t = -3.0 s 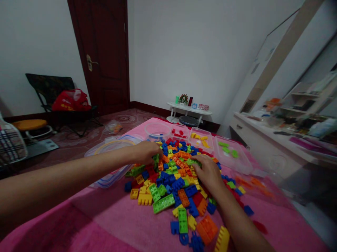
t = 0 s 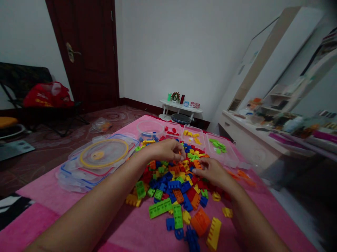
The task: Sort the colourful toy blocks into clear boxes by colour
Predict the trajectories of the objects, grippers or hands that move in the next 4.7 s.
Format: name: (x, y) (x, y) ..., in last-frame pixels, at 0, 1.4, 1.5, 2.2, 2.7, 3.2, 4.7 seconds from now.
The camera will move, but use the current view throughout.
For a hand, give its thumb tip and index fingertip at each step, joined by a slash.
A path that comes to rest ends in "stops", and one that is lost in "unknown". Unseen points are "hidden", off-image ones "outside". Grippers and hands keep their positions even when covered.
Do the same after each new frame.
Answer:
orange block: (197, 165) (218, 153) (236, 150) (246, 175) (246, 175) (246, 175) hidden
orange brick: hidden hidden hidden (184, 155) (184, 155) (196, 158) (249, 178)
left hand: (183, 161)/(185, 160) (192, 161)/(192, 155) (191, 157)/(189, 152) (193, 150)/(187, 149) (172, 160)/(175, 158) (195, 157)/(191, 155) (178, 165)/(182, 164)
right hand: (193, 170)/(200, 171) (211, 154)/(213, 156) (232, 150)/(233, 152) (198, 160)/(201, 144) (199, 160)/(198, 150) (194, 163)/(192, 154) (201, 167)/(197, 158)

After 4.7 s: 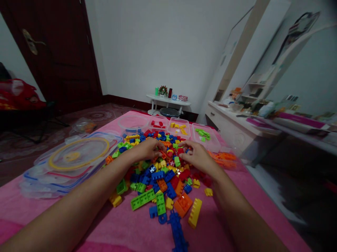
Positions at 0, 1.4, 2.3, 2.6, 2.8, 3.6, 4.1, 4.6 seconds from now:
red blocks: (179, 152) (169, 145) (161, 126) (160, 123) stops
bunch of green blocks: hidden hidden (182, 152) (182, 152) (181, 153) (187, 146) (187, 142) (177, 144)
left hand: (161, 155)/(166, 154) (173, 140)/(174, 142) unknown
right hand: (182, 155)/(179, 147) (179, 146)/(180, 137) (192, 139)/(191, 137) (185, 149)/(182, 144) (179, 158)/(173, 144) (188, 150)/(189, 142) (188, 145)/(191, 137) (177, 146)/(178, 140)

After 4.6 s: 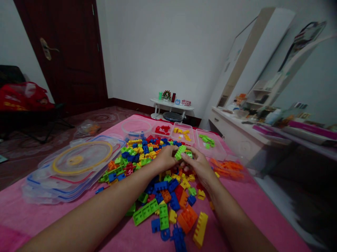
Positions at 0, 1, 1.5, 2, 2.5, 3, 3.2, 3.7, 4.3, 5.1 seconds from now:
long green brick: (146, 211) (146, 211) (146, 211) (140, 193) (158, 189) (179, 184) stops
bunch of green blocks: (182, 152) (199, 141) (200, 141) (200, 141) (200, 141) (200, 141) hidden hidden hidden hidden
left hand: (184, 160)/(185, 158) (170, 147)/(175, 142) (166, 131)/(170, 128) (158, 126)/(160, 126) (137, 114)/(138, 111) (129, 111)/(129, 106) (129, 112)/(129, 106) (127, 112)/(128, 106) (125, 114)/(125, 108) (128, 116)/(128, 109)
right hand: (181, 154)/(182, 148) (198, 135)/(200, 137) (162, 158)/(160, 157) (137, 196)/(137, 186) (145, 165)/(148, 156) (116, 177)/(122, 165) (140, 166)/(144, 161) (125, 182)/(127, 177) (115, 185)/(118, 179) (111, 177)/(110, 167)

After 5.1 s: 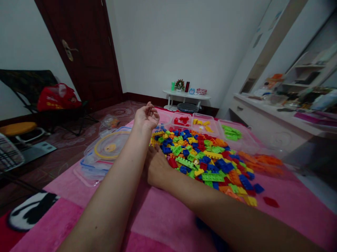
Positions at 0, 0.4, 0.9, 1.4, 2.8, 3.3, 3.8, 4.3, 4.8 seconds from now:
small green blocks: hidden hidden hidden hidden (210, 136) (231, 129) (237, 130) stops
small red blocks: hidden hidden hidden hidden hidden hidden (201, 142) (195, 145) (197, 148)
left hand: (152, 108)/(152, 101) (164, 112)/(165, 109) (198, 145)/(198, 144) (192, 155)/(195, 151) (201, 131)/(200, 132) (202, 135)/(200, 134) (205, 147)/(205, 139) (194, 139)/(196, 137) (191, 148)/(198, 146)
right hand: (143, 167)/(140, 158) (164, 151)/(164, 148) (215, 147)/(213, 146) (216, 168)/(215, 168) (205, 139)/(208, 137) (226, 122)/(230, 118) (210, 140)/(205, 136) (209, 137)/(205, 138) (205, 149)/(199, 148)

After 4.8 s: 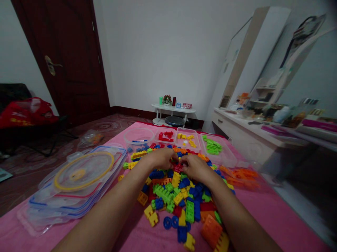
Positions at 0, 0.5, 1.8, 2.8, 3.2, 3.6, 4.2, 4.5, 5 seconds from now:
small red blocks: (177, 167) (174, 162) hidden (172, 137) (174, 133) (171, 134) (167, 136) (167, 136) hidden
yellow brick: hidden hidden hidden (195, 175) (195, 175) (195, 175) (195, 175) (193, 175) (196, 153)
left hand: (171, 167)/(179, 164) (169, 164)/(173, 161) (183, 141)/(187, 157) (174, 138)/(175, 137) (176, 132)/(174, 132) (181, 140)/(179, 132) (181, 157)/(186, 154) (181, 158)/(184, 156) (181, 157)/(183, 157)
right hand: (186, 167)/(181, 166) (186, 166)/(185, 164) (182, 154)/(180, 152) (186, 160)/(187, 160) (187, 162)/(187, 161) (192, 155)/(191, 155) (192, 159)/(189, 150) (199, 182)/(195, 173) (201, 161)/(202, 160)

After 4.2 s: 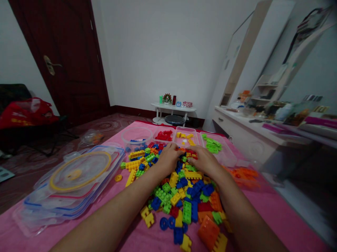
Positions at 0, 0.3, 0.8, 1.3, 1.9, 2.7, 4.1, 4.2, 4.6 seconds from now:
yellow brick: (193, 175) (191, 175) (194, 152) (197, 147) (184, 138) (184, 138) hidden hidden hidden
thin orange brick: hidden hidden hidden (187, 151) (181, 150) hidden (241, 172) hidden hidden
tiny green block: hidden hidden hidden hidden hidden hidden (184, 149) (185, 149) (191, 147)
left hand: (179, 156)/(184, 153) (179, 157)/(182, 155) (179, 156)/(181, 156) (179, 157)/(182, 155) (176, 152)/(182, 147) (181, 152)/(182, 151) (185, 146)/(185, 145) (187, 145)/(186, 146) (190, 146)/(183, 150)
right hand: (191, 159)/(188, 149) (196, 182)/(193, 173) (199, 160)/(200, 160) (200, 153)/(199, 151) (187, 154)/(184, 143) unknown

